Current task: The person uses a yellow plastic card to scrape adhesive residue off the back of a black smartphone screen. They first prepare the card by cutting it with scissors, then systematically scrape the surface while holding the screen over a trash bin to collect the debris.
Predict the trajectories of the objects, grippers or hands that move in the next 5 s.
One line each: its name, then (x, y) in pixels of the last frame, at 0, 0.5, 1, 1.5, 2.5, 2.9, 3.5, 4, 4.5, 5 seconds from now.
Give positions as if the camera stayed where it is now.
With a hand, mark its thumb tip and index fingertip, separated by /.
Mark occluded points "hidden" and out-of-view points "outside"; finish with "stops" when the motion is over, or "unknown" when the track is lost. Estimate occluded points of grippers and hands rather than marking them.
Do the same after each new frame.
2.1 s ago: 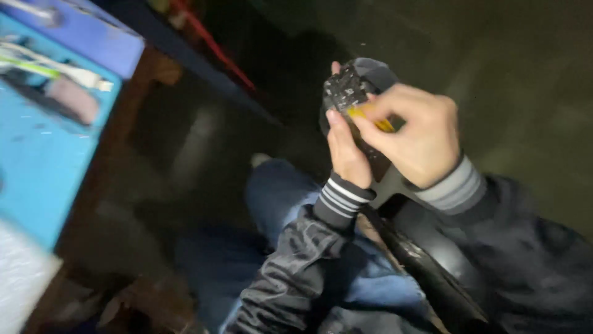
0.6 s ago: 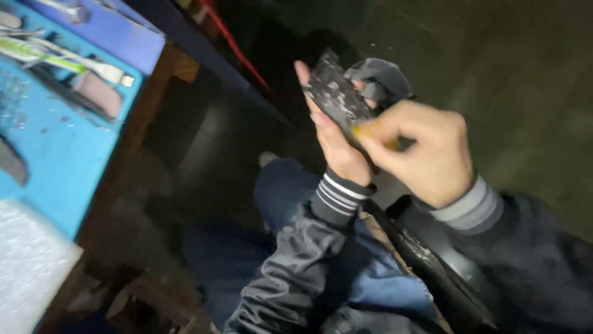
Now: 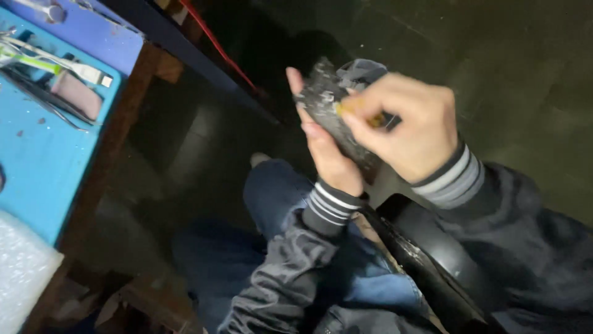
black smartphone screen: (339, 119) (346, 121) (353, 122) (354, 121) (343, 122) (373, 132) (364, 121) (381, 124) (385, 115) (388, 111)
yellow plastic card: (359, 114) (375, 113) (389, 116) (397, 121) (391, 132) (396, 95) (400, 125) (410, 106) (407, 118) (415, 152)
left hand: (304, 121)/(291, 73) (312, 117)/(301, 72) (320, 117)/(310, 72) (318, 122)/(309, 72) (319, 127)/(307, 78) (339, 121)/(331, 74) (337, 106)/(356, 72) (345, 108)/(367, 83) (351, 103)/(378, 83) (357, 96)/(396, 76)
right hand: (355, 130)/(362, 125) (366, 122)/(373, 120) (380, 125)/(390, 123) (385, 128)/(393, 127) (379, 128)/(387, 126) (384, 99)/(394, 104) (388, 120)/(397, 119) (396, 112)/(409, 118) (396, 113)/(410, 120) (405, 140)/(414, 142)

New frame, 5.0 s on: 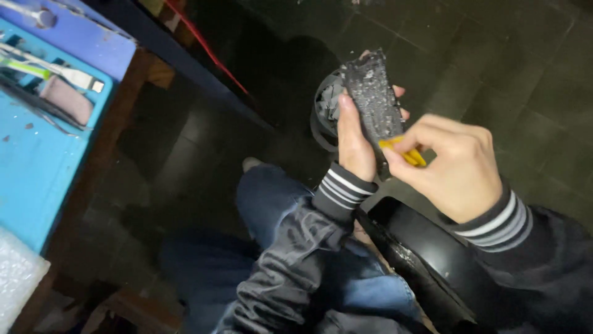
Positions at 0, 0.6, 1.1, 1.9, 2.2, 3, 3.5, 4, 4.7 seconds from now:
black smartphone screen: (376, 111) (387, 128) (385, 131) (359, 129) (361, 127) (390, 111) (401, 199) (338, 132) (346, 122)
yellow plastic card: (404, 150) (411, 116) (411, 118) (444, 78) (471, 127) (484, 134) (429, 130) (369, 144) (372, 143)
left hand: (345, 97)/(382, 76) (349, 112)/(383, 96) (347, 111)/(384, 90) (316, 115)/(346, 85) (311, 104)/(360, 67) (289, 138)/(343, 56) (368, 133)/(453, 168) (278, 125)/(336, 71) (307, 124)/(351, 70)
right hand: (394, 139)/(403, 140) (397, 114)/(413, 118) (396, 106)/(413, 114) (427, 77)/(448, 83) (461, 138)/(486, 134) (484, 148)/(498, 127) (441, 144)/(441, 138) (363, 156)/(362, 142) (357, 147)/(361, 138)

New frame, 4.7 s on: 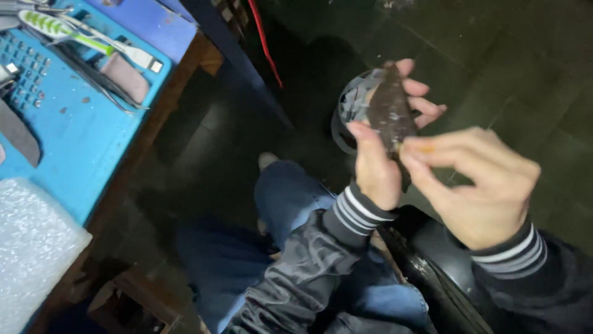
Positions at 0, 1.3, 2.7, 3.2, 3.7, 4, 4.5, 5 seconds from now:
black smartphone screen: (392, 122) (381, 123) (384, 116) (386, 117) (405, 133) (387, 119) (394, 130) (389, 129)
yellow plastic card: (423, 149) (402, 139) (406, 127) (410, 123) (411, 93) (399, 123) (402, 118) (401, 119)
left hand: (352, 120)/(403, 64) (343, 113)/(388, 67) (346, 106)/(399, 61) (347, 107)/(395, 58) (352, 118)/(390, 86) (352, 117)/(391, 80) (359, 127)/(397, 78) (359, 119)/(394, 75)
right hand: (403, 151)/(412, 143) (389, 136)/(396, 131) (395, 123)/(405, 122) (399, 118)/(403, 109) (393, 110)/(402, 107) (388, 127)/(400, 122) (400, 125)/(408, 121) (401, 120)/(409, 116)

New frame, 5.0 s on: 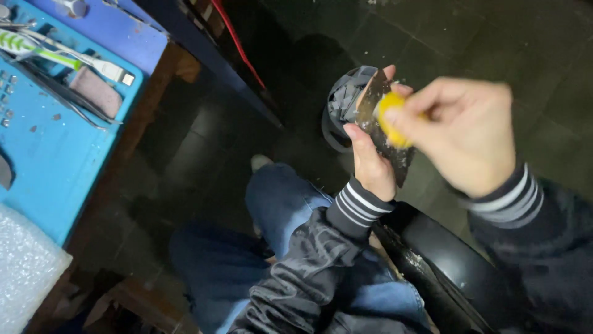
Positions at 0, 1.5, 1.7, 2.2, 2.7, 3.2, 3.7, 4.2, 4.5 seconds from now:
black smartphone screen: (384, 130) (388, 132) (383, 132) (384, 134) (373, 128) (388, 131) (385, 137) (391, 148) (395, 149)
yellow plastic card: (396, 119) (416, 96) (409, 111) (410, 89) (400, 124) (410, 100) (414, 90) (402, 106) (441, 97)
left hand: (351, 122)/(387, 73) (334, 120)/(384, 70) (333, 122)/(382, 74) (335, 121)/(385, 70) (334, 121)/(377, 80) (342, 122)/(382, 83) (330, 112)/(392, 73) (345, 103)/(405, 84) (345, 103)/(409, 79)
right hand: (396, 120)/(404, 116) (397, 108)/(405, 106) (390, 108)/(400, 109) (388, 101)/(396, 104) (392, 113)/(399, 114) (394, 97)/(407, 100) (405, 101)/(410, 99) (414, 102)/(408, 96) (439, 102)/(448, 103)

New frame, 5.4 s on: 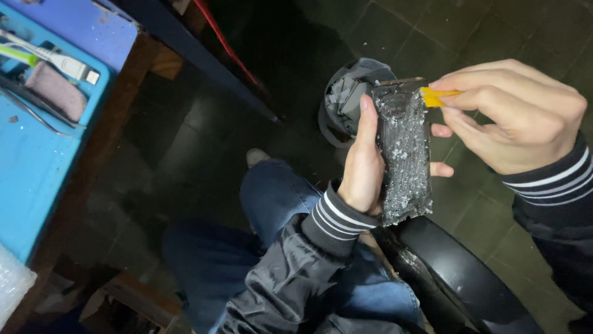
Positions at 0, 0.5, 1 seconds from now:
black smartphone screen: (404, 151) (418, 154) (413, 156)
left hand: (362, 97)/(423, 87) (374, 97)/(438, 87) (369, 101)/(435, 89)

